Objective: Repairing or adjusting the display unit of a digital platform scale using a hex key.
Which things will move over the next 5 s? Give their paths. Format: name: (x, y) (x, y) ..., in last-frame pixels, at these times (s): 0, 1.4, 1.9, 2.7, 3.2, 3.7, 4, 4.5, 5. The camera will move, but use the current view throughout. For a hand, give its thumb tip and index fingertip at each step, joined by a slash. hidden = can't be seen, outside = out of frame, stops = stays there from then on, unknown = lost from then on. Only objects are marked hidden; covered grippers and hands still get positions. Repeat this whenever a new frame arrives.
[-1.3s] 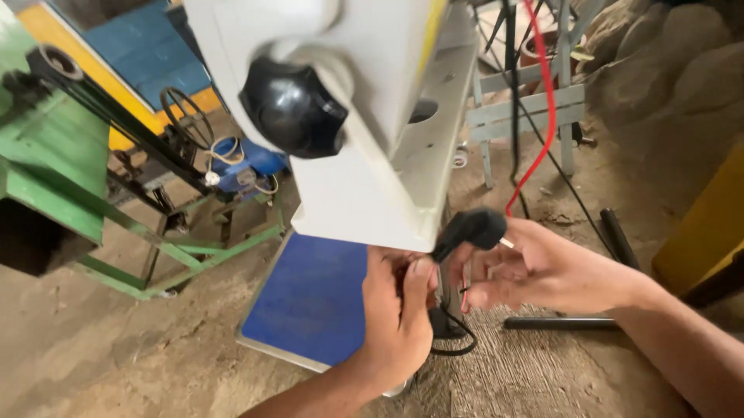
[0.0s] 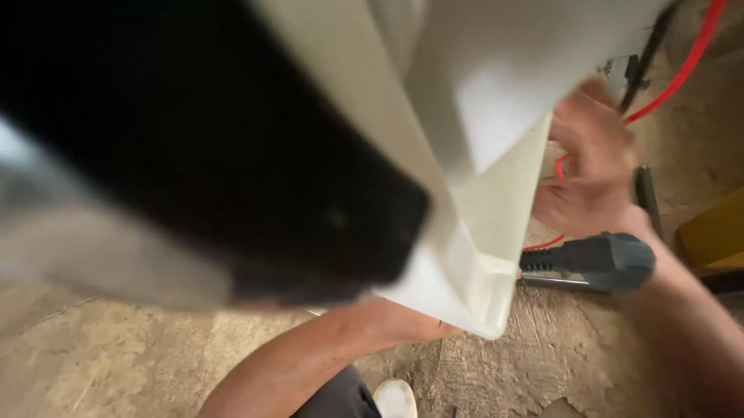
black power plug with cord: (607, 260) (592, 188) (606, 173) (608, 173) (612, 149) (623, 137) (620, 145) (606, 138) (605, 113)
thin black hex key: hidden hidden hidden hidden hidden hidden (519, 218) (521, 203) (523, 188)
left hand: (494, 303)/(504, 273) (498, 205)/(504, 220) (513, 199)/(513, 198) (516, 177)/(528, 166) (512, 168)/(518, 152) (502, 200)/(509, 162) (492, 177)/(534, 97) (491, 169)/(522, 96) (502, 153)/(517, 104)
right hand: (506, 147)/(512, 123) (519, 209)/(514, 218) (533, 200)/(522, 211) (526, 187)/(515, 167) (530, 174)/(517, 143) (525, 161)/(524, 137) (520, 170)/(516, 141) (521, 154)/(518, 145) (536, 140)/(534, 141)

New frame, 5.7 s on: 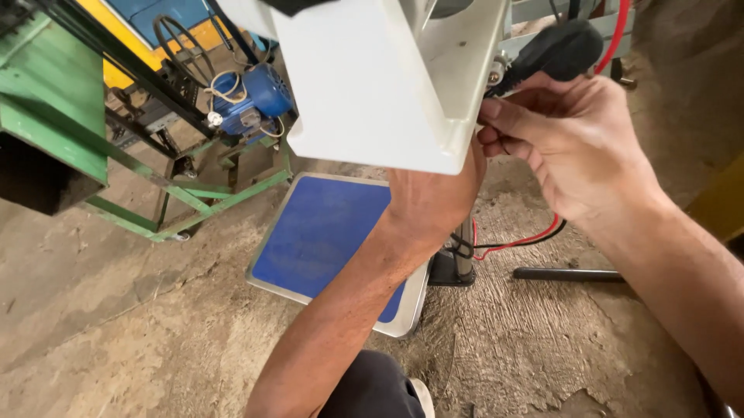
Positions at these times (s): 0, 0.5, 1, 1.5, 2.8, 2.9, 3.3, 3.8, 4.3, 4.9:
black power plug with cord: (563, 51) (579, 56) (597, 46) (552, 63) hidden hidden hidden hidden hidden hidden
left hand: (468, 124)/(478, 118) (466, 147)/(478, 127) (477, 150)/(483, 129) (475, 155)/(479, 132) (479, 152)/(481, 141) (480, 152)/(482, 142) (486, 152)/(485, 140) (476, 153)/(468, 136) (478, 151)/(467, 136) (466, 140)/(460, 123)
right hand: (495, 109)/(491, 105) (496, 105)/(492, 120) (507, 86)/(503, 114) (483, 114)/(473, 113) (501, 98)/(515, 85) (488, 102)/(507, 87) (478, 97)/(517, 101) (468, 89)/(504, 88) (485, 91)/(512, 71) (505, 71)/(531, 72)

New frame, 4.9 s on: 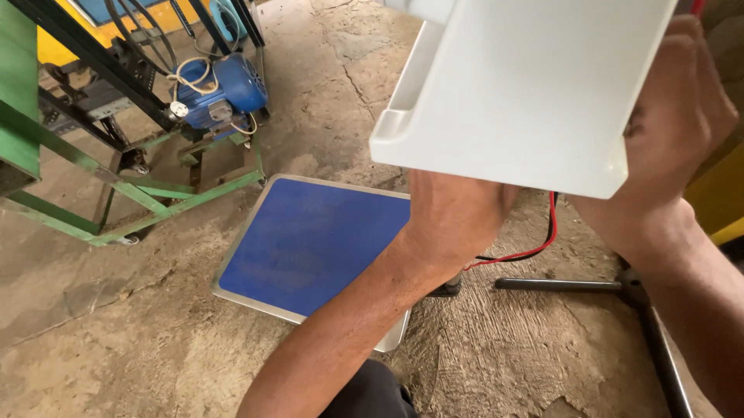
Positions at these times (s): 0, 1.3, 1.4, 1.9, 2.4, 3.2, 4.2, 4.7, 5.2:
left hand: (508, 157)/(506, 139) (514, 146)/(518, 138) (518, 142)/(520, 129) (524, 129)/(524, 117) (527, 123)/(519, 105) (527, 126)/(523, 108) (518, 129)/(512, 125) (522, 130)/(519, 126) (520, 130)/(515, 132)
right hand: (567, 87)/(593, 91) (542, 80)/(591, 49) (549, 89)/(596, 46) (602, 114)/(599, 123) (563, 128)/(578, 140) (623, 115)/(610, 129) (570, 134)/(575, 141) (582, 117)/(601, 94) (578, 117)/(589, 105)

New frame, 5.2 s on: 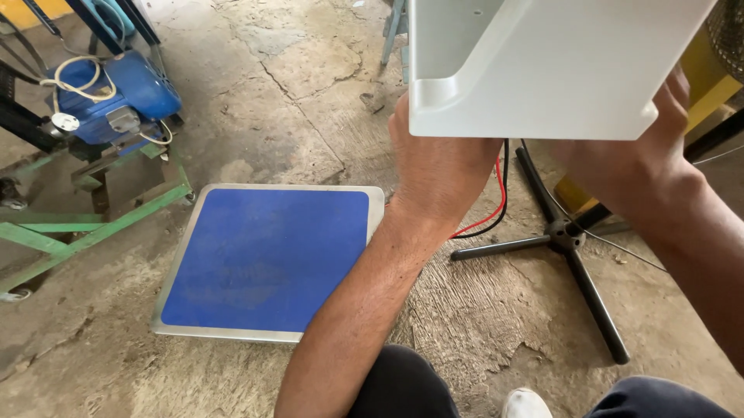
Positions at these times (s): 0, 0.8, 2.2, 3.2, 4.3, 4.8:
left hand: (492, 99)/(488, 101) (494, 97)/(490, 103) (493, 94)/(493, 99) (482, 108)/(492, 105) (489, 116)/(497, 107) (497, 122)/(500, 109)
right hand: (546, 81)/(554, 69) (546, 81)/(547, 61) (570, 44)/(555, 60) (565, 94)/(573, 72) (625, 130)/(620, 96) unknown

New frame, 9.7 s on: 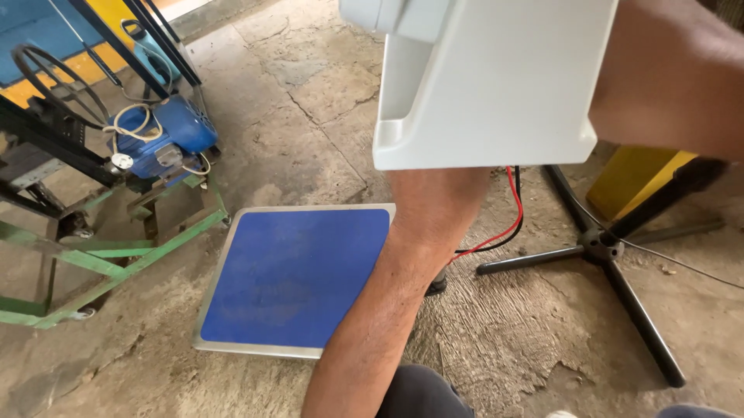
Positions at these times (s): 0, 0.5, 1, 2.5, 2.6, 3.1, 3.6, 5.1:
left hand: (475, 127)/(484, 121) (470, 123)/(483, 113) (477, 130)/(477, 115) (474, 122)/(478, 108) (476, 122)/(482, 103) (427, 184)/(431, 154) (349, 179)/(353, 164) unknown
right hand: (614, 98)/(604, 93) (549, 78)/(543, 62) (554, 79)/(571, 80) (533, 121)/(548, 107) (532, 120)/(546, 101) (561, 89)/(553, 102) (489, 234)/(478, 183) (435, 246)/(483, 269)

